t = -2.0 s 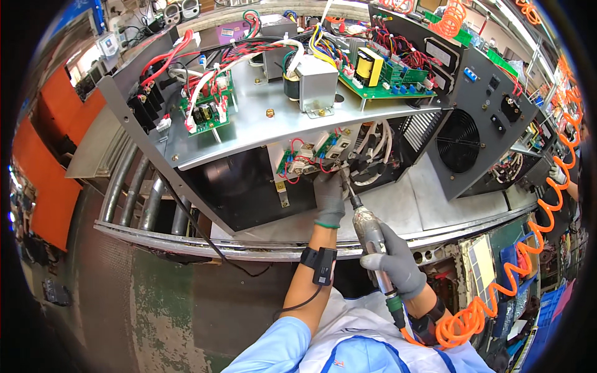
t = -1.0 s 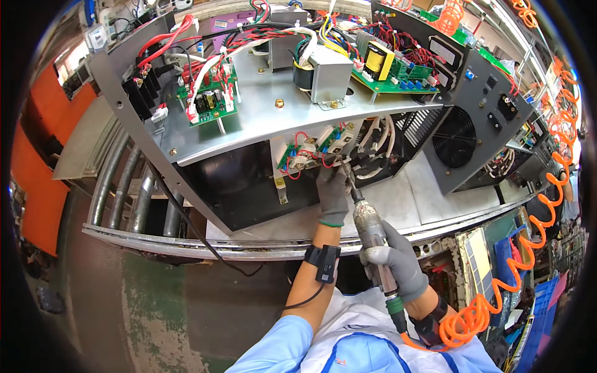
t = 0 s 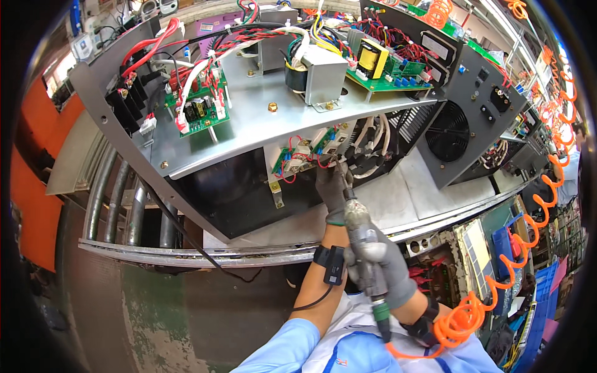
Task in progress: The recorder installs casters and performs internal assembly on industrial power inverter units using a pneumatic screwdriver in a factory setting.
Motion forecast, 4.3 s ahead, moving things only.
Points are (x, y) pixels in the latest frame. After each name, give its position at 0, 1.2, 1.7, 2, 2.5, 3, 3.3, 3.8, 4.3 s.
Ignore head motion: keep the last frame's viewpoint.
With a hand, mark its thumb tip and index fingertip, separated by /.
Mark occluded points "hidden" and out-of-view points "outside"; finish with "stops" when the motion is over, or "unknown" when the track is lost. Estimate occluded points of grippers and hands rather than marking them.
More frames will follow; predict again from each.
pneumatic screwdriver: (364, 242) (387, 234) (390, 230) (376, 237) (384, 234) (381, 231) (386, 240) (404, 262) (406, 268)
left hand: (338, 165)/(337, 159) (345, 162)/(344, 159) (350, 167)/(347, 164) (344, 160)/(345, 161) (342, 155)/(338, 156) (336, 169)/(336, 168) (322, 190)/(322, 179) (321, 179)/(327, 179) (332, 184)/(336, 192)
right hand: (362, 249)/(350, 228) (387, 248)/(373, 215) (388, 245)/(373, 210) (374, 252)/(362, 220) (375, 248)/(375, 202) (373, 247)/(374, 200) (385, 263)/(375, 219) (406, 288)/(391, 237) (406, 295)/(394, 239)

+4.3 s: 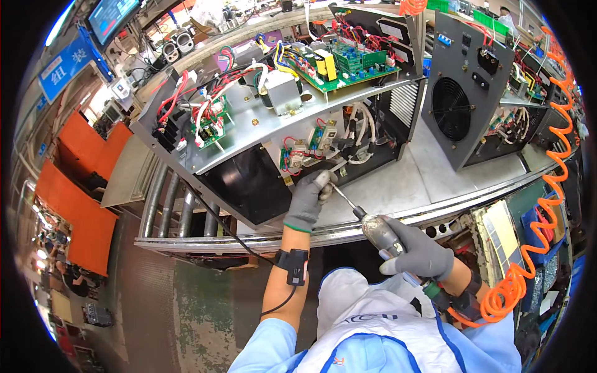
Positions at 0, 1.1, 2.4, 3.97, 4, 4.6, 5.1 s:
pneumatic screwdriver: (390, 244) (394, 242) (380, 227) (371, 230) (371, 229) (362, 228) (358, 229)
left hand: (327, 173)/(334, 180) (302, 151)/(294, 156) (331, 166)/(329, 157) (329, 154)/(328, 155) (328, 154)/(327, 156) (341, 156)/(330, 155) (345, 153)/(341, 144)
right hand: (384, 270)/(382, 218) (396, 262)/(381, 224) (377, 242)/(370, 209) (366, 244)/(365, 208) (367, 243)/(364, 208) (355, 237)/(351, 209) (352, 234)/(352, 206)

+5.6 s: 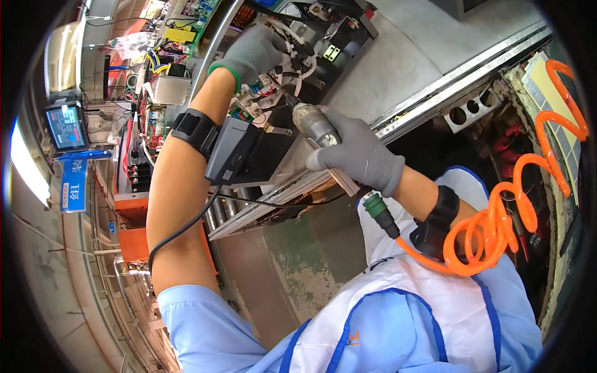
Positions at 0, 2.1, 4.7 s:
pneumatic screwdriver: (328, 145) (331, 128) hidden
left hand: (282, 59)/(278, 51) (275, 47)/(268, 44) (294, 86)/(305, 83)
right hand: (313, 162)/(316, 115) (311, 141)/(310, 105) unknown

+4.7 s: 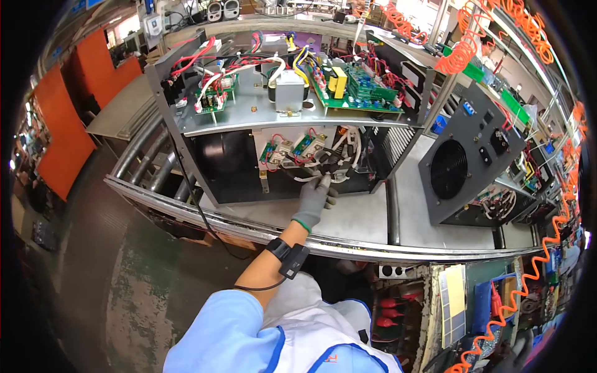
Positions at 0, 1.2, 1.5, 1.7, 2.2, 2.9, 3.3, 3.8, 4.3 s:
left hand: (326, 176)/(329, 180) (338, 161)/(345, 162) (333, 173)/(339, 177) (318, 186)/(325, 191) (310, 177)/(317, 178) (311, 173)/(314, 176) (305, 170)/(311, 167) (289, 179)/(294, 175) (145, 52)/(155, 46)
right hand: (515, 333)/(528, 322) (352, 136)/(355, 138) (346, 138)/(354, 137) (351, 170)/(359, 166) (348, 165)/(346, 166) (350, 162)/(353, 156) (343, 155)/(357, 151) (346, 150)/(351, 150) (340, 149)/(345, 147)

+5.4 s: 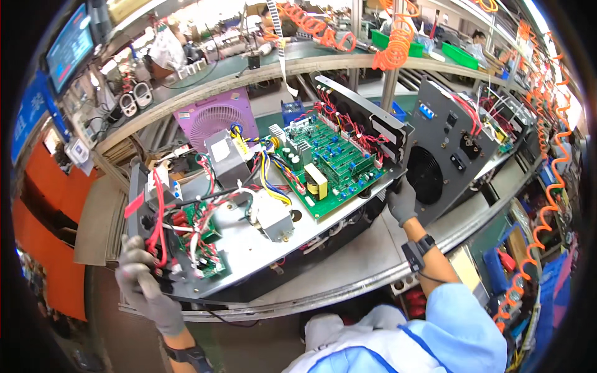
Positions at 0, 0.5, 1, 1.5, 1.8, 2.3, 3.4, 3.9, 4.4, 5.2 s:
open inverter unit: (275, 214) (259, 195) (289, 165) (284, 172) (286, 157) (247, 134) (261, 175) (288, 183) (250, 180) (261, 212)
left hand: (140, 269)/(145, 270) (122, 238)/(125, 232) (123, 153)/(128, 151) (128, 137)/(129, 134) (140, 111)/(144, 112) (154, 98)/(159, 115) (172, 102)/(177, 107) (198, 122)/(194, 127) (193, 139)/(198, 143) (173, 319)/(179, 331)
right hand: (391, 188)/(393, 177) (405, 236)/(412, 227) (391, 224)/(402, 210) (393, 214)/(403, 197) (389, 198)/(397, 183) (400, 188)/(409, 170) (348, 279)/(346, 279) (352, 256)/(354, 256) (354, 239)/(351, 234) (347, 258)/(349, 226)

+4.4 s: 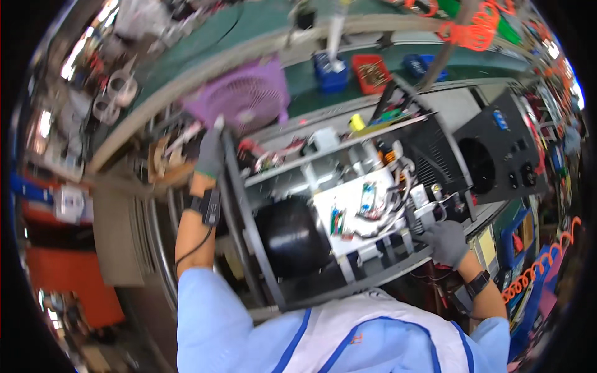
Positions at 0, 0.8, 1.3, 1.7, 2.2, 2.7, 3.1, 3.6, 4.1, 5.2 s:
open inverter unit: (340, 200) (369, 245) (419, 261) (419, 261) (419, 261) hidden hidden hidden hidden hidden
red plastic stool: hidden hidden (398, 341) (398, 341) (388, 345) (385, 342) (381, 335) stops
handful of black casters: hidden hidden hidden hidden hidden hidden hidden hidden (413, 346) (417, 360)
left hand: (221, 125)/(229, 127) (272, 341)/(279, 348) (497, 121)/(507, 132) (533, 206)/(526, 204) (512, 236)/(507, 230) (479, 298)/(481, 292) (433, 365)/(435, 364) (415, 353)/(418, 353) (407, 347)/(410, 347) (417, 360)/(420, 358)
right hand: (431, 246)/(429, 241) (424, 261)/(435, 243) (427, 355)/(434, 349) outside (398, 357)/(395, 356) (393, 372)/(390, 372) outside outside (360, 372)/outside outside

